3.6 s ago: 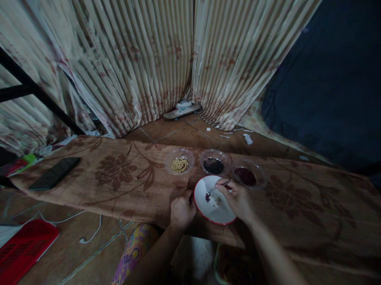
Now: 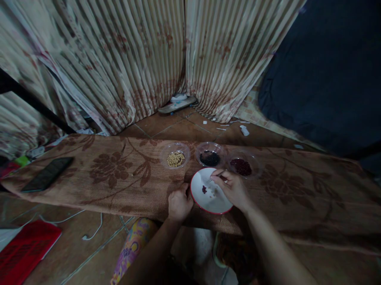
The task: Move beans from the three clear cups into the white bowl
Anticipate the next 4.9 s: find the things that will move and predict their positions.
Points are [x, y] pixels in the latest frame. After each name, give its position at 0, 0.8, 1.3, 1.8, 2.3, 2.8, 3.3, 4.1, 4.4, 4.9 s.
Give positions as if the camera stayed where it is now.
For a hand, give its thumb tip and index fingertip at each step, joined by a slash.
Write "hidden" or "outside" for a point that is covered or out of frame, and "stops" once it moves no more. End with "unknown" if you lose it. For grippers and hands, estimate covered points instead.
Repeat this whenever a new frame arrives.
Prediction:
metal tweezers: [215, 177] [211, 177] [212, 177] [211, 178] [214, 177] [268, 160] [216, 181] [213, 180] stops
right hand: [213, 178]/[212, 180] [209, 176]/[209, 178] [210, 177]/[209, 180] [210, 178]/[209, 181] [213, 175]/[212, 178] [268, 157]/[266, 162] [213, 182]/[210, 184] stops

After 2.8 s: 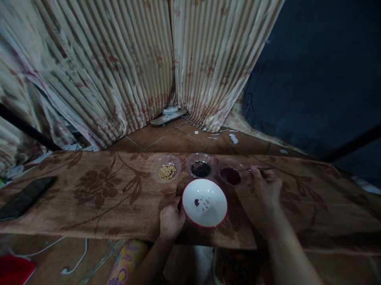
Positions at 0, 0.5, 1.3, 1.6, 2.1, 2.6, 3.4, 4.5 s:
metal tweezers: [255, 169] [208, 193] [205, 192] [205, 192] [205, 192] [240, 171] [205, 191] [253, 168]
right hand: [254, 166]/[253, 171] [205, 195]/[203, 196] [203, 193]/[202, 195] [203, 194]/[203, 196] [202, 194]/[202, 197] [237, 172]/[236, 174] [202, 193]/[202, 196] [250, 167]/[248, 170]

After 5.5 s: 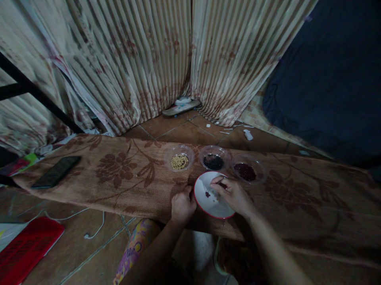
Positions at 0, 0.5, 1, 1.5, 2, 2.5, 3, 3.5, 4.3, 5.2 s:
metal tweezers: [215, 184] [215, 184] [231, 175] [256, 167] [217, 184] [215, 182] [215, 183] [215, 183] [237, 173] [217, 182]
right hand: [213, 185]/[210, 188] [212, 185]/[210, 188] [231, 173]/[229, 174] [253, 167]/[252, 167] [216, 181]/[215, 184] [213, 180]/[214, 183] [213, 181]/[213, 184] [214, 183]/[213, 186] [238, 170]/[237, 171] [215, 183]/[214, 186]

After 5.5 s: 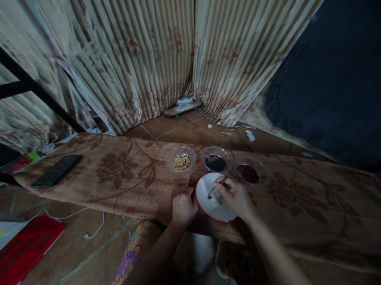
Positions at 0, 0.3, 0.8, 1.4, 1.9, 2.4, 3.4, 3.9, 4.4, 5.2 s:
metal tweezers: [218, 184] [218, 185] [218, 186] [222, 184] [220, 185] [255, 172] [220, 188] stops
right hand: [216, 184]/[215, 187] [215, 184]/[214, 188] [216, 184]/[215, 187] [219, 186]/[217, 189] [218, 186]/[217, 189] [254, 170]/[251, 171] [217, 190]/[216, 193] stops

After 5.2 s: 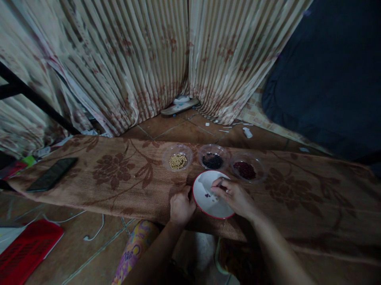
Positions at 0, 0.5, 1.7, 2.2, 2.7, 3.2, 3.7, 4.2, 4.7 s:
metal tweezers: [215, 187] [215, 186] [217, 185] [215, 186] [215, 186] [222, 182] [275, 164] [217, 184] [213, 186]
right hand: [213, 189]/[213, 191] [213, 188]/[213, 191] [214, 188]/[212, 191] [212, 188]/[211, 191] [212, 188]/[212, 191] [219, 184]/[218, 186] [274, 161]/[272, 164] [212, 187]/[212, 189] [210, 189]/[209, 191]

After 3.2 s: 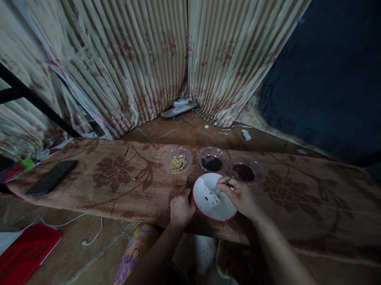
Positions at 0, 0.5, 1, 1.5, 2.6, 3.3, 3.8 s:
metal tweezers: [221, 184] [273, 166] [216, 186] [213, 188] [213, 188] [280, 164] [219, 189]
right hand: [218, 186]/[218, 188] [271, 163]/[270, 166] [212, 189]/[211, 191] [210, 191]/[209, 193] [210, 192]/[208, 194] [278, 162]/[276, 166] [217, 192]/[215, 194]

